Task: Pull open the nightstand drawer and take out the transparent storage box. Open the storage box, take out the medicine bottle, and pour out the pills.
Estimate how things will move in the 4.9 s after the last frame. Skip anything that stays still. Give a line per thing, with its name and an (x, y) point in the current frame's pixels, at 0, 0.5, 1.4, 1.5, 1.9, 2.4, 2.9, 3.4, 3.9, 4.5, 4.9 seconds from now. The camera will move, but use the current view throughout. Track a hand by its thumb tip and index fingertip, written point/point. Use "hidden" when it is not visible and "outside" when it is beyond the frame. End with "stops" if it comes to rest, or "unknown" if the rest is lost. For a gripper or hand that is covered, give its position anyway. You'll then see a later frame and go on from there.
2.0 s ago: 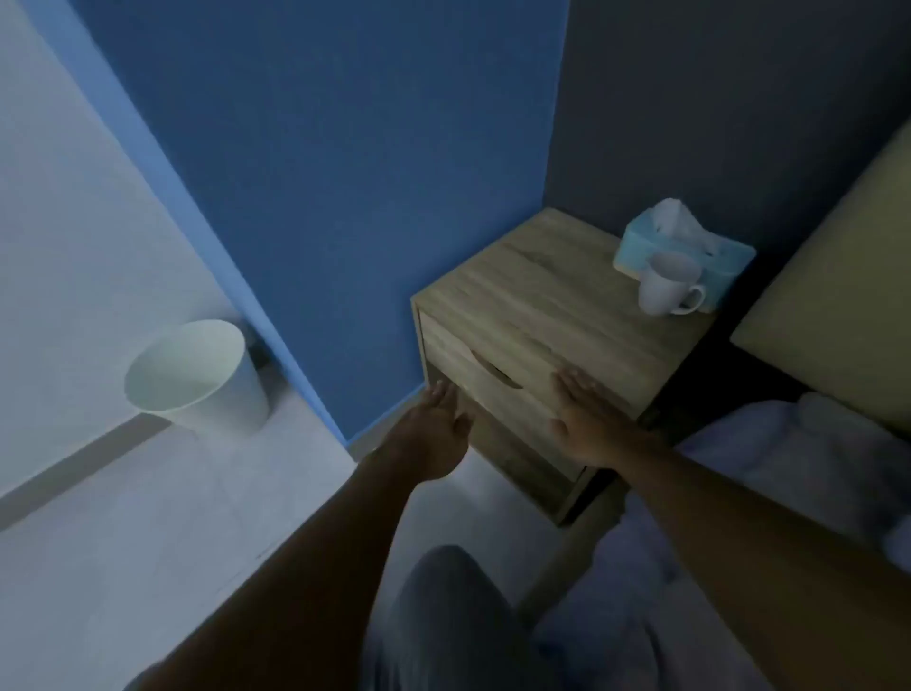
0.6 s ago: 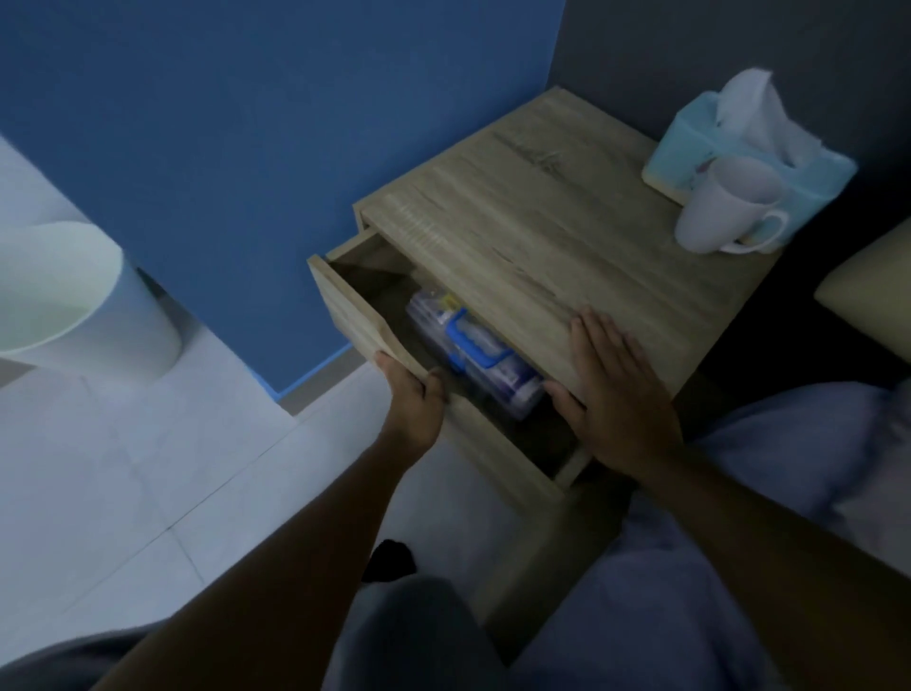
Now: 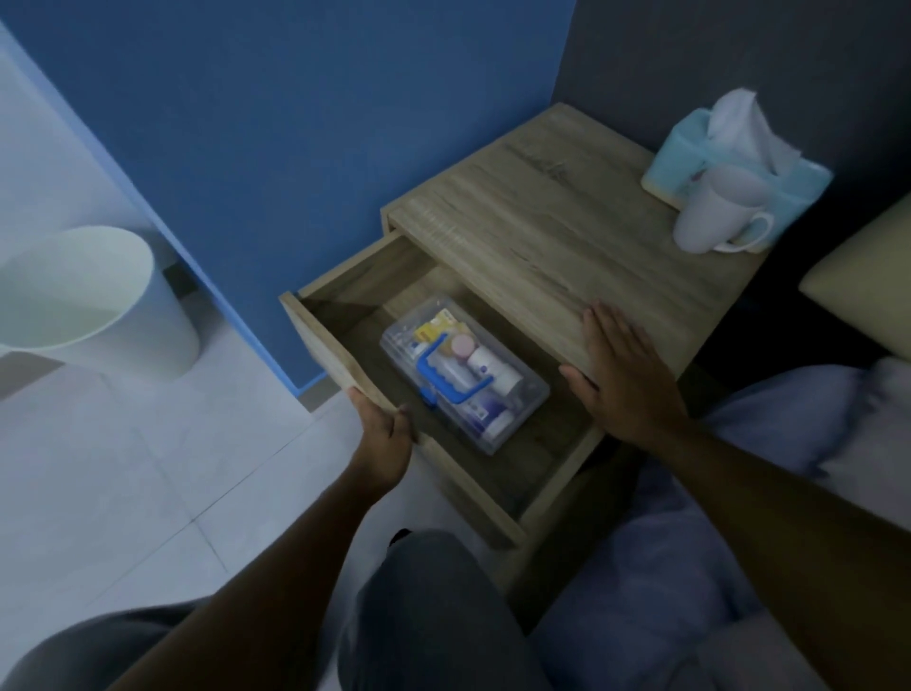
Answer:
transparent storage box with blue handle: (464, 373) (464, 373) (455, 381) (454, 385) (443, 335) (469, 194) (481, 187) (475, 172) (475, 169) (473, 172) (487, 174)
left hand: (407, 404)/(354, 373) (405, 415)/(346, 377) (414, 340)/(396, 330) (412, 343)/(394, 332) (384, 273)/(354, 268) (401, 124)/(388, 147) (425, 128)/(401, 136) (439, 203)/(424, 190) (439, 187)/(445, 206) (435, 231)/(416, 182) (446, 237)/(438, 163)
right hand: (566, 368)/(591, 314) (569, 364)/(594, 313) (506, 387)/(519, 392) (506, 392)/(524, 390) (504, 351)/(515, 346) (537, 185)/(553, 200) (543, 169)/(561, 183) (518, 187)/(555, 151) (494, 246)/(556, 154) (523, 172)/(550, 139) (618, 106)/(641, 56)

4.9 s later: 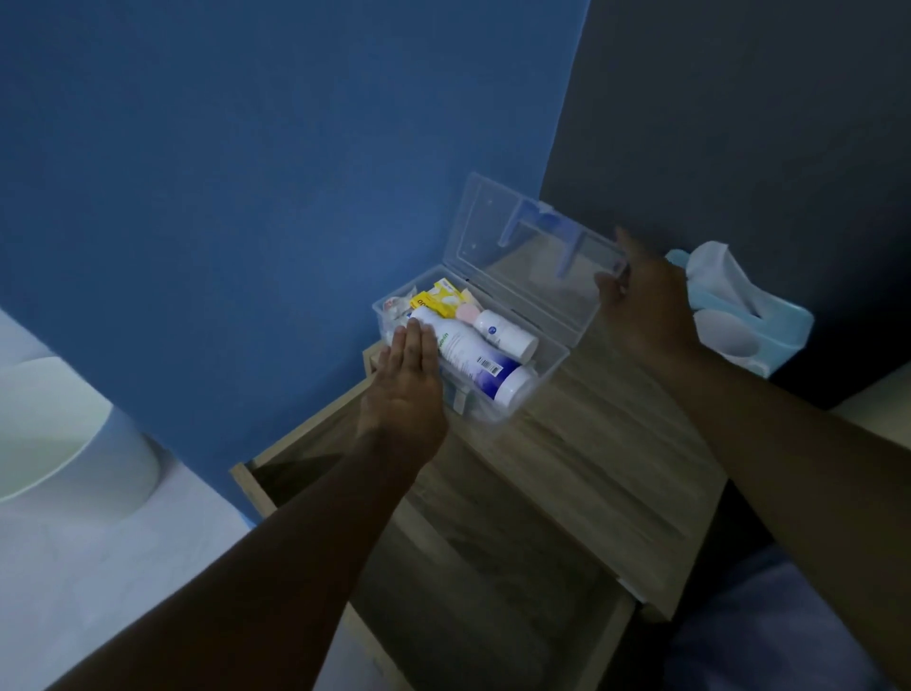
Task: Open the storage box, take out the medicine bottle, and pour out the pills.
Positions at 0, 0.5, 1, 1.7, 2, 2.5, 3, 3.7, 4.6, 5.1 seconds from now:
small clear medicine bottle: hidden hidden hidden (478, 312) (508, 322) (598, 410) (638, 454) (583, 459) (603, 422) (601, 424)
pink bottle cap: (467, 312) (467, 312) (470, 308) (473, 302) (508, 310) (635, 401) (697, 455) (709, 395) (660, 458) (662, 465)
left hand: (432, 392)/(423, 320) (424, 383)/(424, 318) (431, 382)/(424, 317) (427, 387)/(423, 317) (473, 369)/(471, 338) (580, 368)/(659, 401) (614, 412)/(706, 439) (559, 447)/(599, 458) (617, 429)/(606, 406) (618, 432)/(598, 402)
right hand: (602, 273)/(620, 228) (588, 324)/(619, 295) (461, 310)/(449, 293) (477, 314)/(469, 294) (501, 324)/(497, 300) (610, 408)/(597, 368) (650, 463)/(646, 416) (694, 408)/(662, 322) (648, 462)/(653, 446) (641, 472)/(663, 444)

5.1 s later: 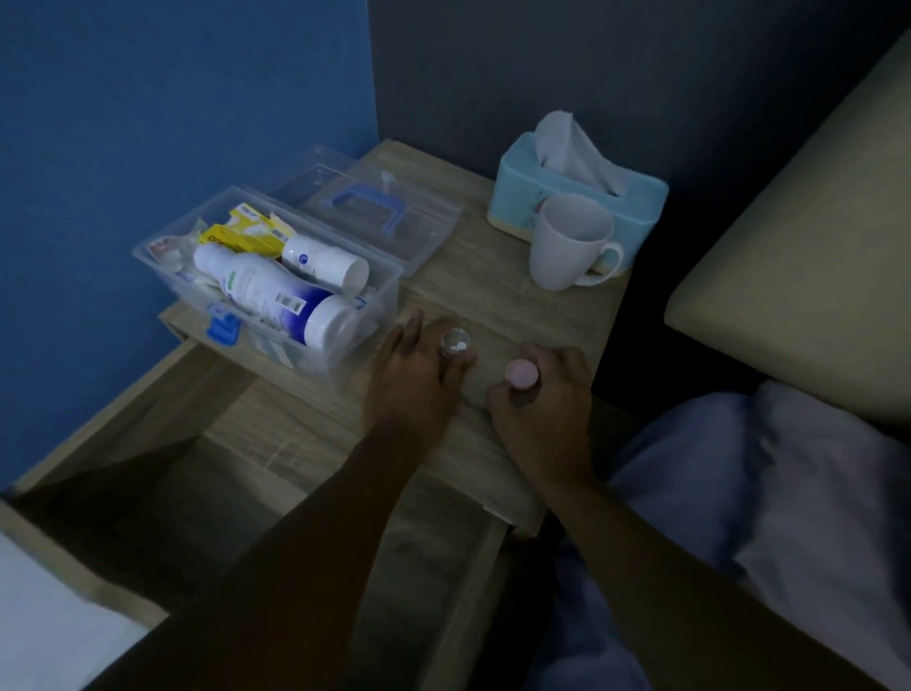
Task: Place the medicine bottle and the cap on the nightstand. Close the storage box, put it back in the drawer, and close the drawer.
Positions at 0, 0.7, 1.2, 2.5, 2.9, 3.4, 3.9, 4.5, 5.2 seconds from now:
transparent storage box with blue handle: (273, 282) (273, 282) (273, 282) (273, 282) (273, 282) (273, 282) (282, 274) (261, 267) (272, 268)
white mug: (571, 242) (571, 242) (569, 237) (521, 297) (517, 295) (526, 295) stops
left hand: (469, 349)/(450, 319) (435, 428)/(413, 370) (435, 440)/(410, 376) (433, 440)/(409, 376) (431, 442)/(410, 375) (266, 435)/(255, 396) (246, 401)/(206, 307) (260, 421)/(210, 323) (219, 336)/(208, 327)
right hand: (501, 386)/(522, 351) (521, 372)/(532, 352) (548, 250)/(587, 204) (494, 310)/(535, 258) (489, 312)/(544, 222) (388, 284)/(394, 271) (400, 142)/(406, 179) (277, 304)/(278, 266) (282, 316)/(284, 271)

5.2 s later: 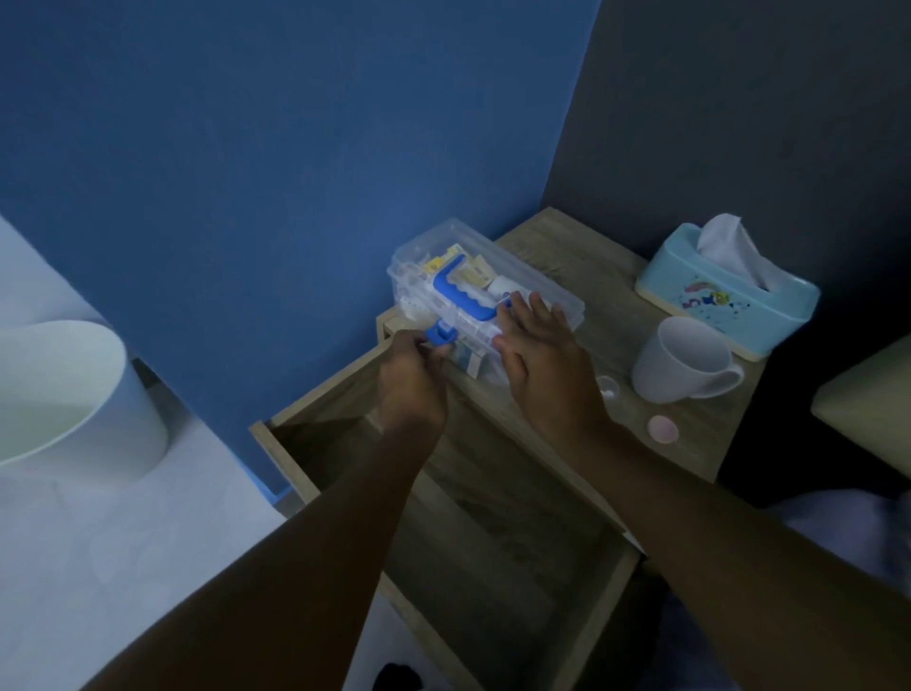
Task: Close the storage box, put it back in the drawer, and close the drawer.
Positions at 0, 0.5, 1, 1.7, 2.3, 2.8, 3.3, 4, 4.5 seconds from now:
wooden nightstand drawer: (453, 520) (453, 520) (453, 520) (453, 520) (453, 520) (453, 520) (453, 520) (453, 520) (437, 533)
transparent storage box with blue handle: (481, 299) (482, 298) (485, 296) (483, 309) (454, 440) (452, 509) stops
left hand: (443, 343)/(431, 334) (462, 342)/(447, 321) (474, 372)/(456, 311) (424, 261)/(394, 257) (376, 363)/(333, 359) (388, 458)/(374, 450) (401, 458)/(375, 443) (370, 489)/(326, 431) (392, 550)/(332, 500)
right hand: (503, 338)/(504, 305) (503, 338)/(506, 306) (504, 336)/(503, 306) (558, 295)/(575, 312) (562, 442)/(569, 440) (539, 526)/(546, 508) (534, 520)/(545, 500) (573, 526)/(570, 470) (603, 521)/(596, 471)

